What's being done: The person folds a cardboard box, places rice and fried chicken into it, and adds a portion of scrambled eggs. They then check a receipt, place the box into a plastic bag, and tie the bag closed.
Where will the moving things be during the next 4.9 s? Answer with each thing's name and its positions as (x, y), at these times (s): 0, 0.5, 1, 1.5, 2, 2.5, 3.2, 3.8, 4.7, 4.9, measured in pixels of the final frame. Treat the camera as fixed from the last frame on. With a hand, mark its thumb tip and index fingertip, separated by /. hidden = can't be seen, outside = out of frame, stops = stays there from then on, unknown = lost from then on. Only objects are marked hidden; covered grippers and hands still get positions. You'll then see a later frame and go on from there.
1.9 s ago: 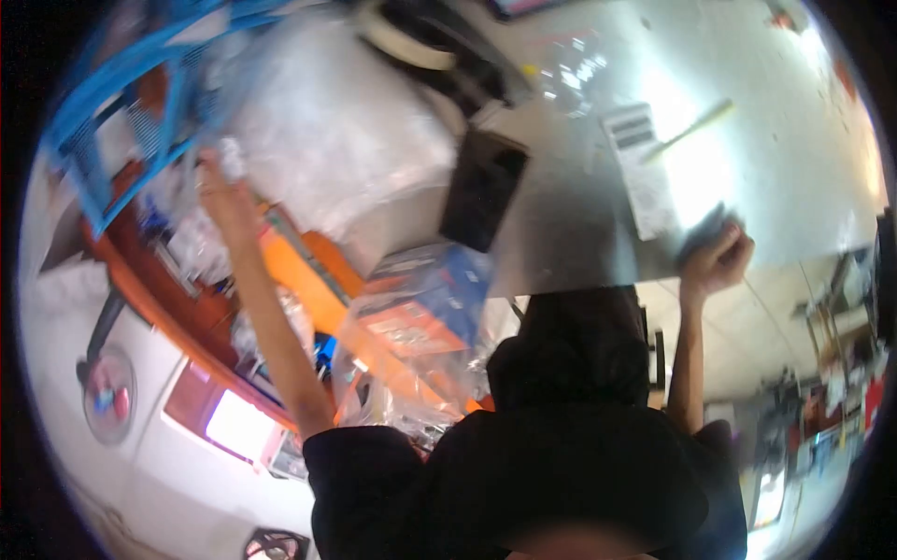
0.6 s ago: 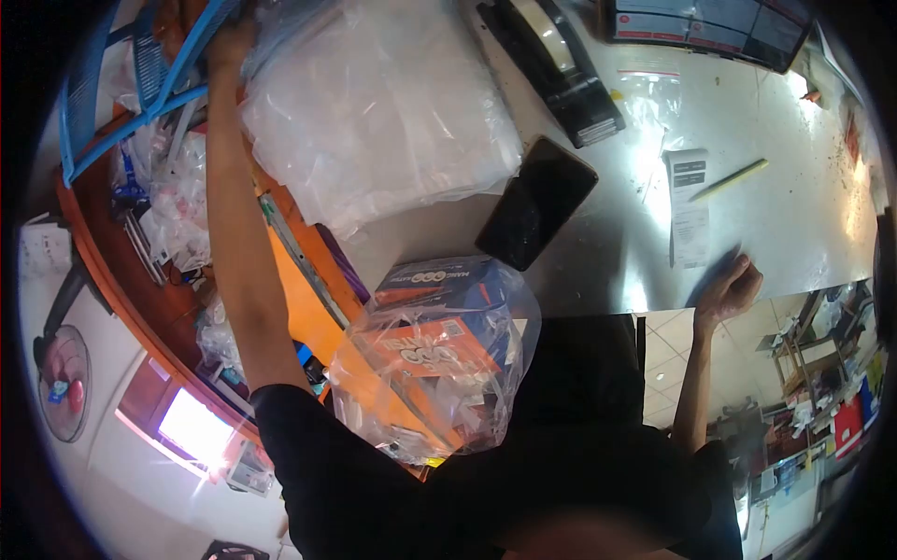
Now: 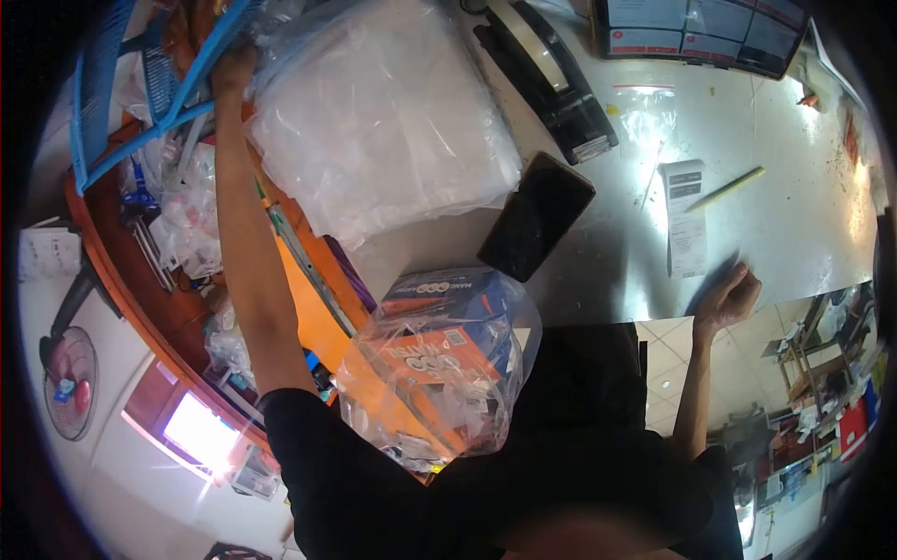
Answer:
orange and blue food box in clear plastic bag: (443, 347) (443, 347) (443, 347) (443, 347) (443, 347) (443, 347) (453, 334) (398, 390) (432, 399) (409, 445)
small crumpled clear plastic bag: hidden (264, 32) (177, 290) (389, 511) (377, 518) (347, 530) hidden hidden hidden hidden
left hand: (253, 33)/(236, 35) (263, 36)/(248, 31) (156, 321)/(162, 288) (432, 499)/(408, 464) (392, 534)/(347, 504) (362, 485)/(350, 482) (347, 413)/(333, 409) (329, 427)/(294, 413) (347, 449)/(317, 446) (334, 455)/(304, 450)
right hand: (744, 262)/(736, 266) (744, 261)/(735, 271) (771, 295)/(759, 291) (408, 542)/outside (352, 518)/(338, 492) (316, 527)/(283, 497) (406, 264)/(398, 244) (389, 386)/(388, 367) (411, 321)/(387, 307) (420, 433)/(384, 413)

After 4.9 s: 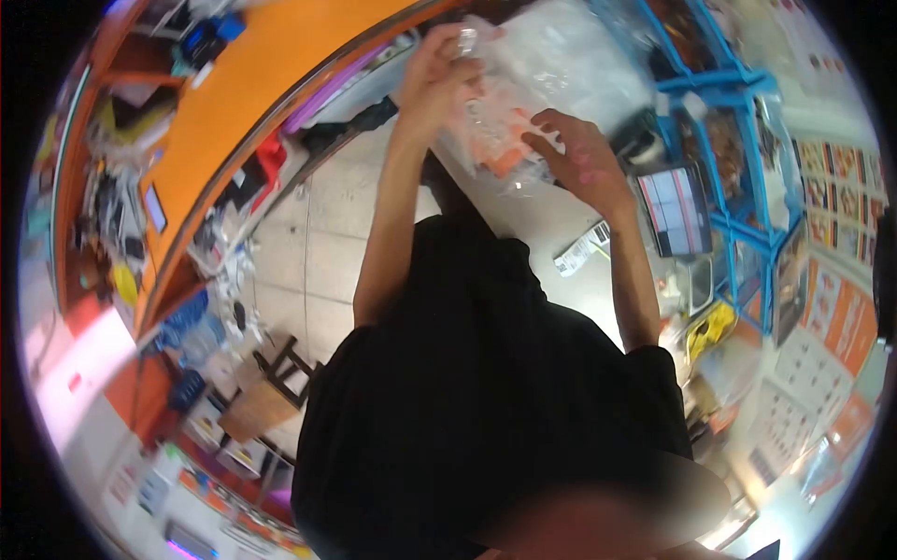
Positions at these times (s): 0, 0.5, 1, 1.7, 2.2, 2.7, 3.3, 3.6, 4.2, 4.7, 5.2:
orange and blue food box in clear plastic bag: (498, 136) (501, 122) (524, 115) (509, 127) (486, 180) (548, 54) (470, 121) (476, 138) (467, 135) (474, 124) (469, 126)
thin white zip tie: hidden hidden hidden hidden hidden hidden (629, 247) (627, 249) (632, 245) (442, 131) (440, 142)
left hand: (481, 64)/(477, 30) (474, 50)/(469, 22) (509, 73)/(512, 54) (509, 130)/(499, 92) (511, 89)/(491, 72) (543, 4)/(532, 0) (462, 81)/(456, 77) (472, 129)/(466, 124) (462, 142)/(462, 133) (464, 143)/(477, 134) (455, 143)/(474, 134)
right hand: (525, 142)/(532, 112) (549, 186)/(548, 157) (562, 150)/(580, 111) (484, 115)/(492, 119) (519, 50)/(482, 52) (512, 217)/(534, 191) (644, 245)/(646, 255) (641, 248)/(641, 255) (689, 249)/(684, 243) (478, 142)/(488, 134) (475, 139)/(480, 138)

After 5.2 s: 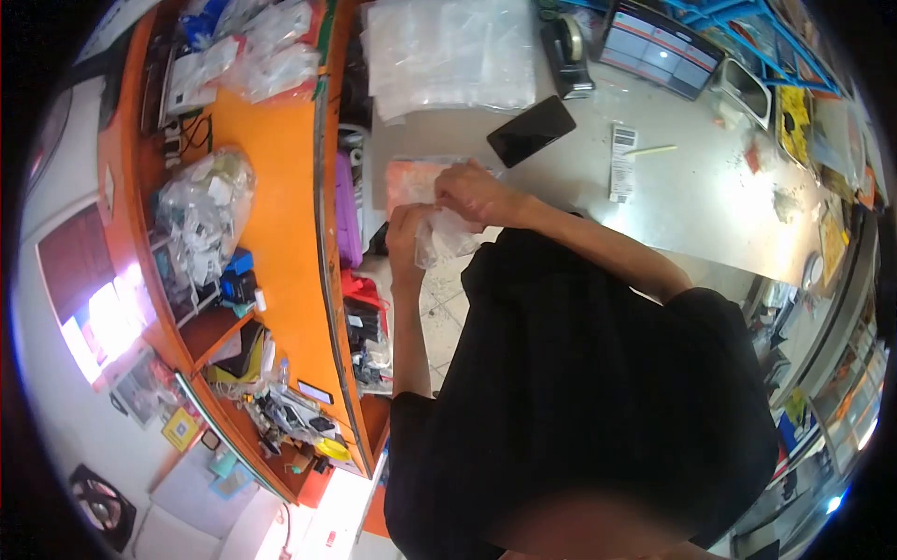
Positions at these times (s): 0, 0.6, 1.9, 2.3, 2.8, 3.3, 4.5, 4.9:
white printed receipt: (622, 162) (622, 162) (622, 162) (622, 162) (622, 162) (622, 162) (466, 224) (468, 231)
thin white zip tie: (436, 207) (424, 191) (425, 214) (426, 217) (427, 214) hidden hidden hidden
left hand: (429, 223)/(432, 206) (425, 209)/(420, 201) (424, 217)/(422, 209) (425, 218)/(423, 209) (425, 217)/(425, 211) (429, 212)/(418, 202) (462, 206)/(447, 188) (456, 209)/(458, 198)
right hand: (441, 201)/(444, 194) (433, 200)/(430, 193) (430, 215)/(429, 208) (431, 217)/(431, 209) (431, 213)/(432, 208) (503, 186)/(502, 174) (594, 76)/(585, 69) (592, 101)/(593, 101)

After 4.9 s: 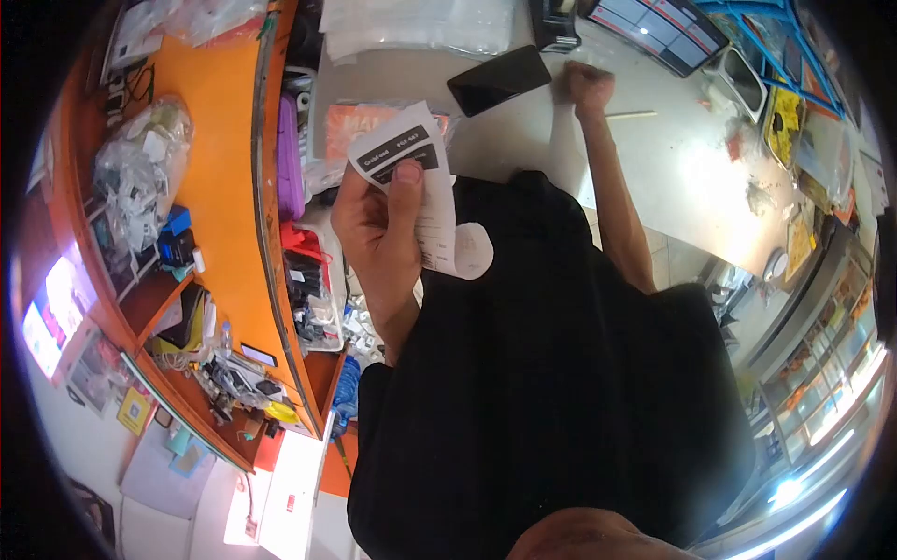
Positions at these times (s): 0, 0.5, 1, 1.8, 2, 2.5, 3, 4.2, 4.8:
orange and blue food box in clear plastic bag: (359, 133) (359, 133) (359, 133) (359, 133) (359, 133) (375, 152) (303, 236) (174, 241) (181, 389)
white printed receipt: (418, 185) (447, 223) (414, 158) (420, 147) (422, 141) (428, 133) (450, 116) hidden hidden
left hand: (403, 163)/(407, 148) (445, 190)/(448, 168) (403, 174)/(405, 181) (416, 188)/(419, 185) (415, 180)/(417, 178) (415, 179)/(416, 176) (343, 267)/(333, 253) (284, 541)/(259, 516) (282, 528)/(270, 529)
right hand: (572, 58)/(573, 58) (465, 143)/(415, 96) (437, 98)/(423, 59) (571, 56)/(566, 57) (567, 55)/(568, 55) (441, 135)/(447, 95) (385, 150)/(376, 128) (165, 220)/(153, 203) (203, 384)/(192, 379)

